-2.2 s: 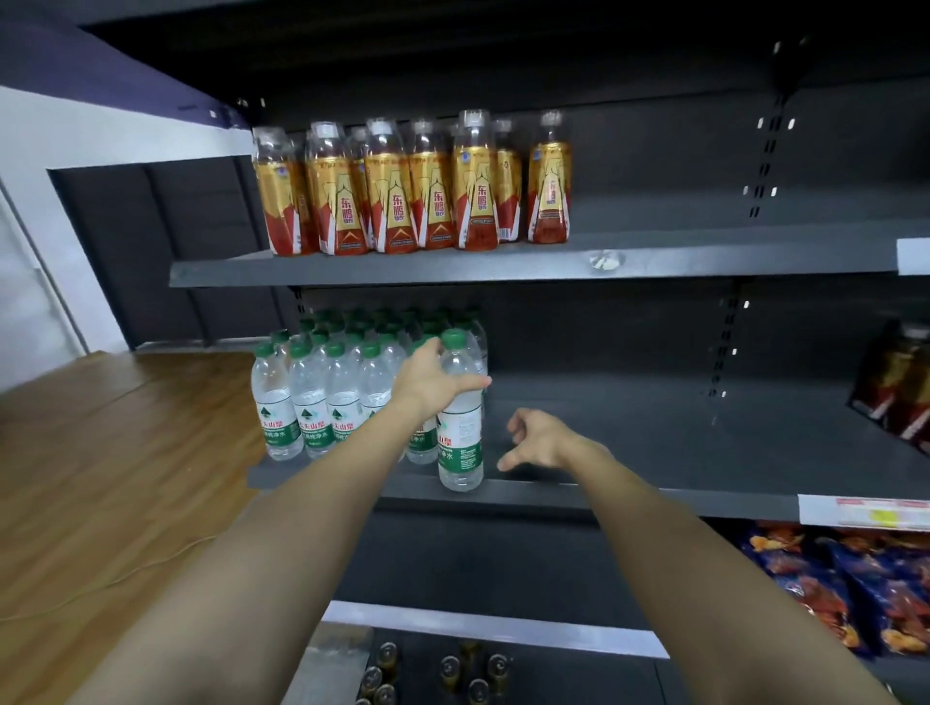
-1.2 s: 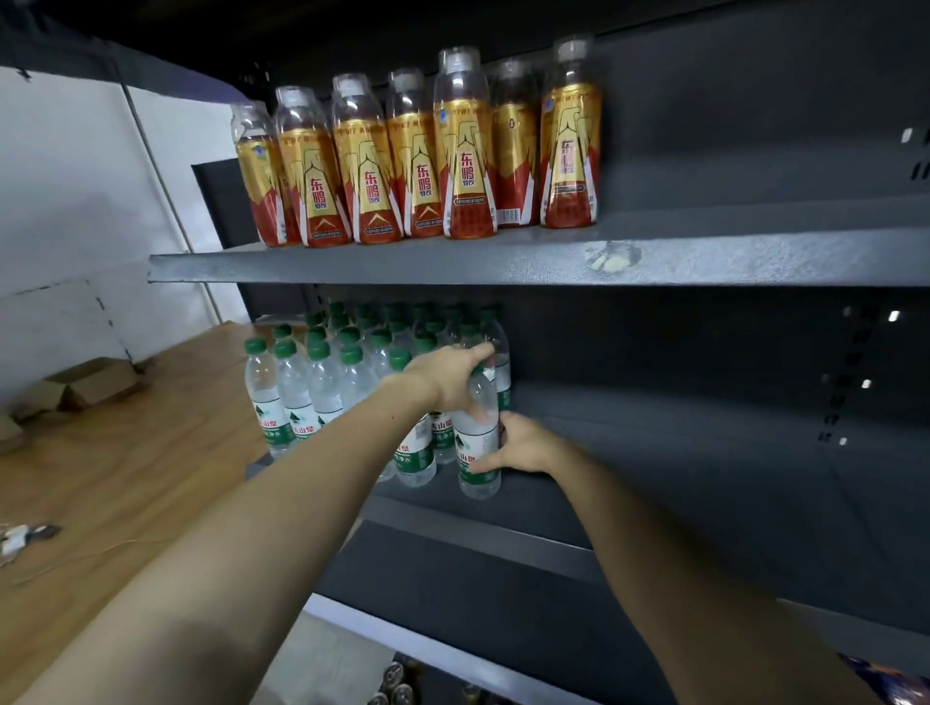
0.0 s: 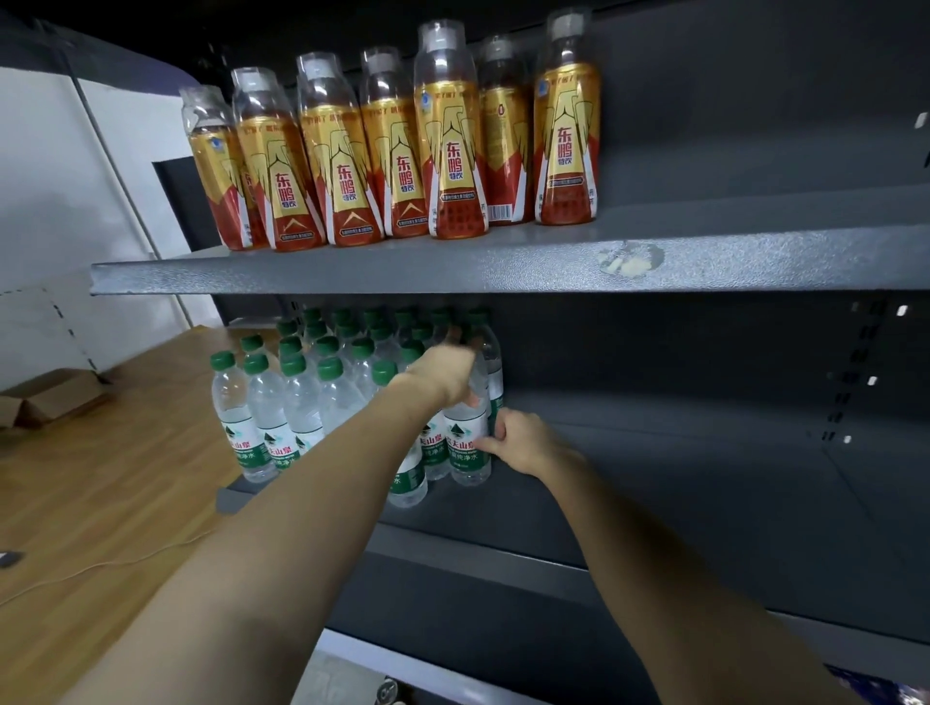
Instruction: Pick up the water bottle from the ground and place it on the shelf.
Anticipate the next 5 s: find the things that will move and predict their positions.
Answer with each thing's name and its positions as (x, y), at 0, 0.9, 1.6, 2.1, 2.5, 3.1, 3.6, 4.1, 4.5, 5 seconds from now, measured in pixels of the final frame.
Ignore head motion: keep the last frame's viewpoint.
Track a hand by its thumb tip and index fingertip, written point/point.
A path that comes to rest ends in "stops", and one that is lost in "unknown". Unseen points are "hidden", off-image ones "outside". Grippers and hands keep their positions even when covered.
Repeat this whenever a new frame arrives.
left hand: (474, 403)/(474, 348) (453, 441)/(464, 404) outside outside outside outside outside outside outside outside
right hand: (473, 443)/(502, 440) (487, 465)/(513, 477) outside outside outside outside outside outside outside outside

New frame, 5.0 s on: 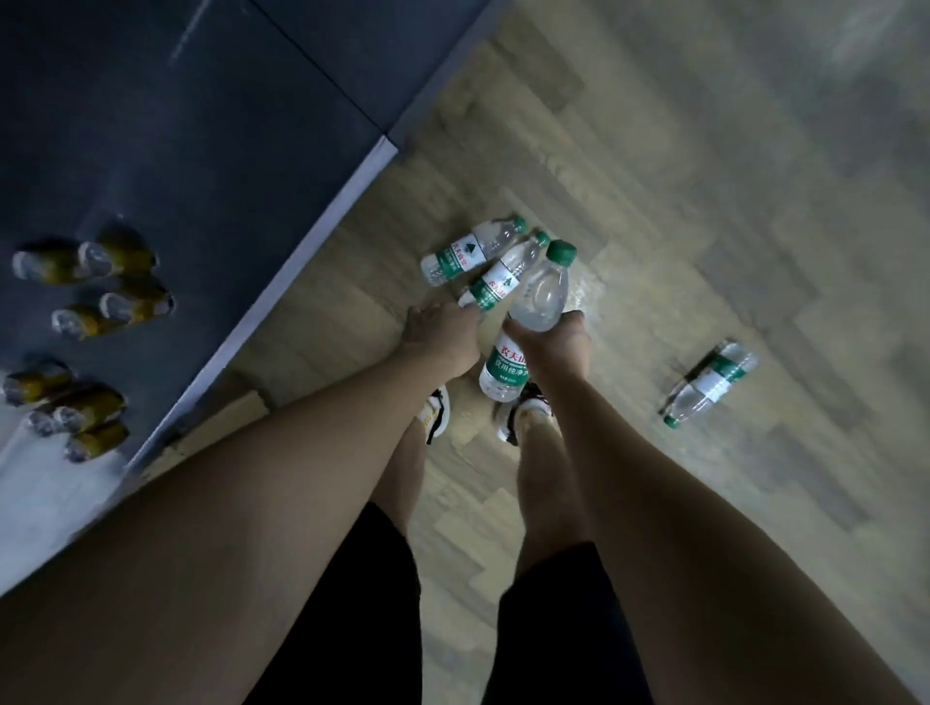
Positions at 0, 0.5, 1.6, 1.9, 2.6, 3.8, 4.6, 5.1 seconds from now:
clear water bottle with green cap: (527, 323) (348, 382) hidden hidden hidden hidden hidden hidden
left hand: (469, 328)/(469, 317) (254, 512)/(240, 518) unknown
right hand: (506, 322)/(552, 322) (279, 463)/(398, 327) unknown

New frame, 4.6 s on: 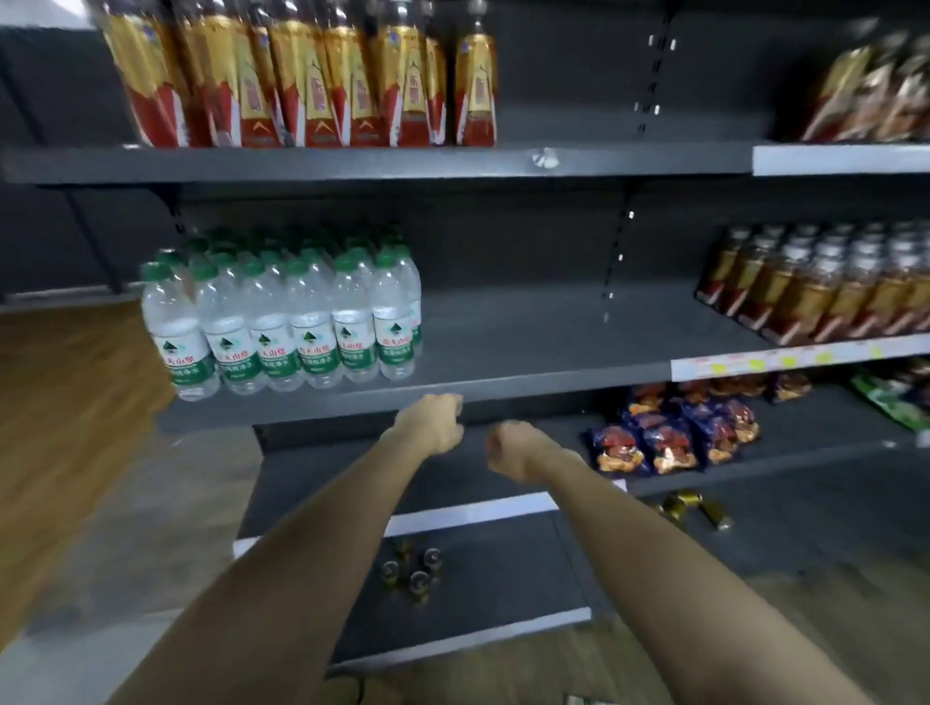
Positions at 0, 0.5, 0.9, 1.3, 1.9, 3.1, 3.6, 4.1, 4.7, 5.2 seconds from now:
clear water bottle with green cap: hidden outside outside outside outside outside outside outside (692, 508) (506, 406)
left hand: (458, 427)/(456, 417) (618, 619)/(611, 610) outside outside outside outside outside (805, 685)/(779, 650) (699, 530)/(660, 484) (530, 415)/(501, 384)
right hand: (493, 458)/(495, 452) (661, 656)/(662, 650) outside outside outside outside outside outside/(875, 698) (701, 500)/(688, 460) (541, 405)/(537, 373)

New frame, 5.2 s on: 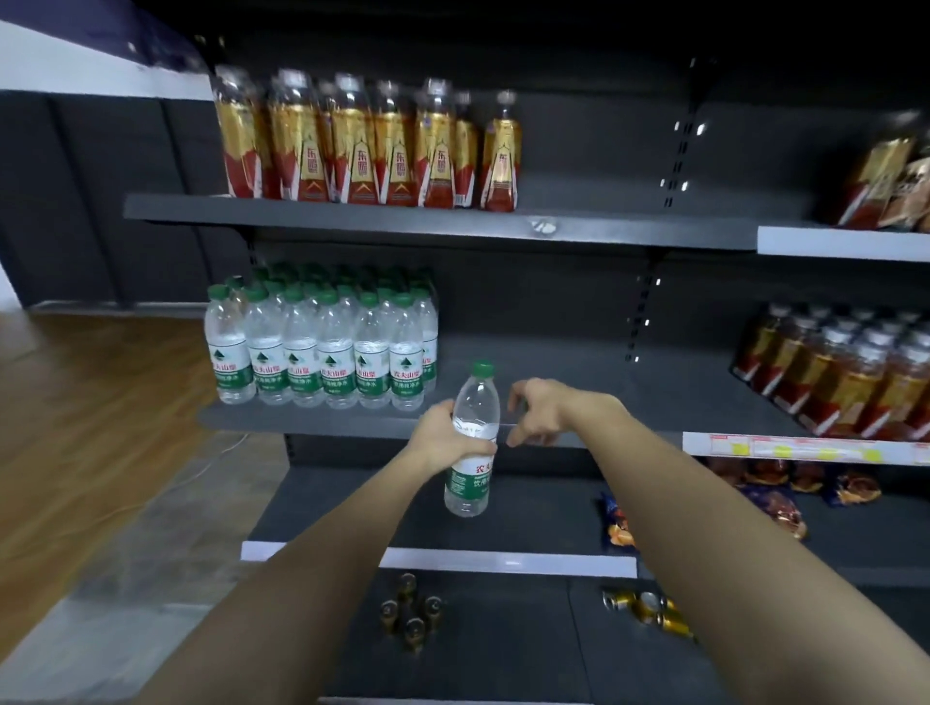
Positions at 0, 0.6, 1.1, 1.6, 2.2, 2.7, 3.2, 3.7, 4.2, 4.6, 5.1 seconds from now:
clear water bottle with green cap: (472, 440) (468, 350) (471, 351) (466, 353) (454, 352) (450, 332) (448, 323) stops
left hand: (498, 454)/(479, 422) (485, 360)/(462, 324) (485, 345)/(461, 307) (475, 344)/(474, 310) (447, 313)/(448, 289) (435, 292)/(423, 289) (432, 295)/(423, 299) (447, 329)/(457, 313) (508, 409)/(513, 399) (569, 526)/(573, 518) (665, 669)/(664, 659)
right hand: (510, 446)/(514, 416) (503, 385)/(506, 372) (501, 381)/(503, 368) (476, 384)/(485, 368) (450, 379)/(458, 362) (445, 355)/(460, 347) (446, 346)/(462, 339) (455, 355)/(460, 354) (543, 440)/(549, 437) (613, 559)/(620, 554) outside

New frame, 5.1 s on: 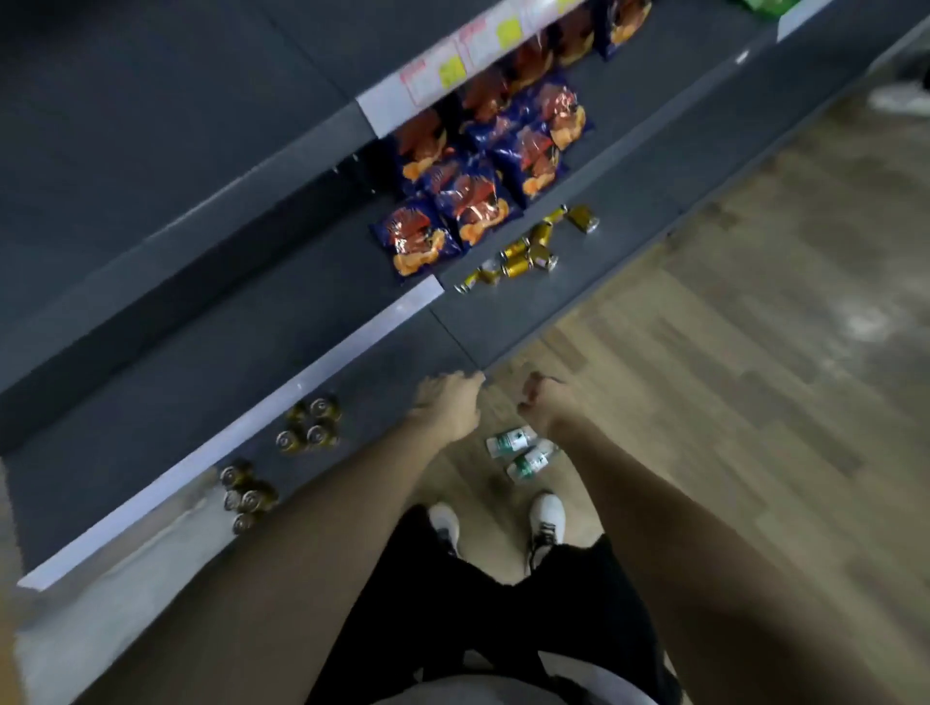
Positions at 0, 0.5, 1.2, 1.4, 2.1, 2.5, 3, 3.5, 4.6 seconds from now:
clear water bottle with green cap: (533, 459) (533, 459) (533, 459) (540, 459) (544, 423) (524, 342) (285, 249) outside outside
left hand: (476, 401)/(475, 387) (509, 428)/(514, 417) (514, 450)/(514, 447) (510, 450)/(512, 445) (512, 418)/(510, 415) (482, 369)/(479, 367) (233, 327)/(231, 325) outside outside
right hand: (521, 407)/(527, 396) (547, 457)/(555, 457) (529, 463)/(544, 474) (522, 456)/(537, 472) (525, 435)/(550, 438) (511, 375)/(539, 358) (285, 312)/(317, 265) outside outside

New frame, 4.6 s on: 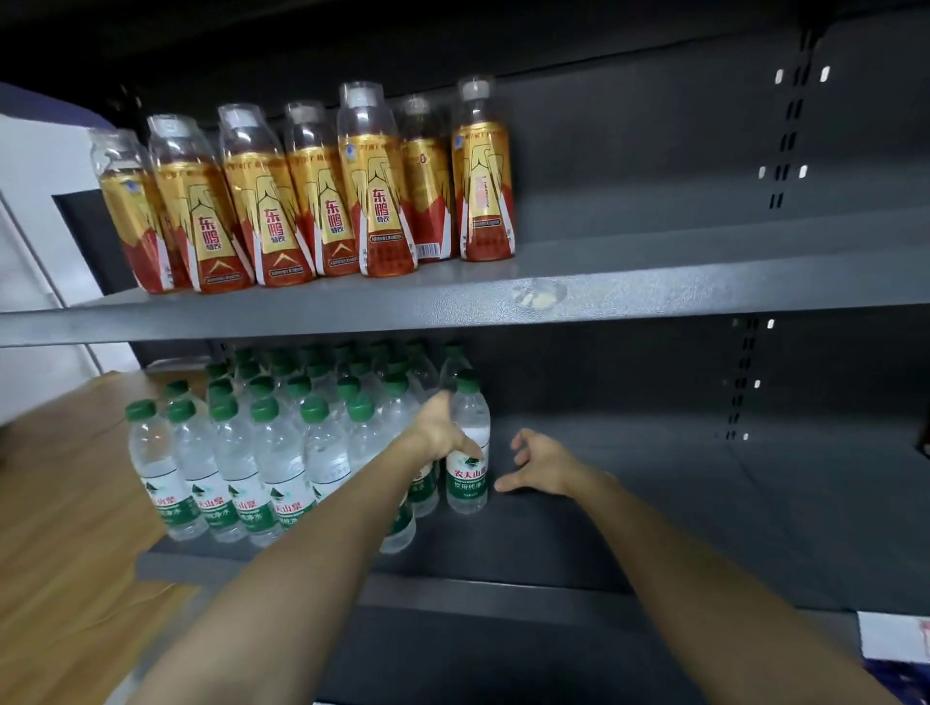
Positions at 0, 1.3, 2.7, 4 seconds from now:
clear water bottle with green cap: (466, 445) (451, 425) (469, 459) hidden
left hand: (484, 453)/(449, 396) (414, 400)/(417, 383) outside outside
right hand: (494, 489)/(512, 455) (441, 468)/(469, 434) outside outside

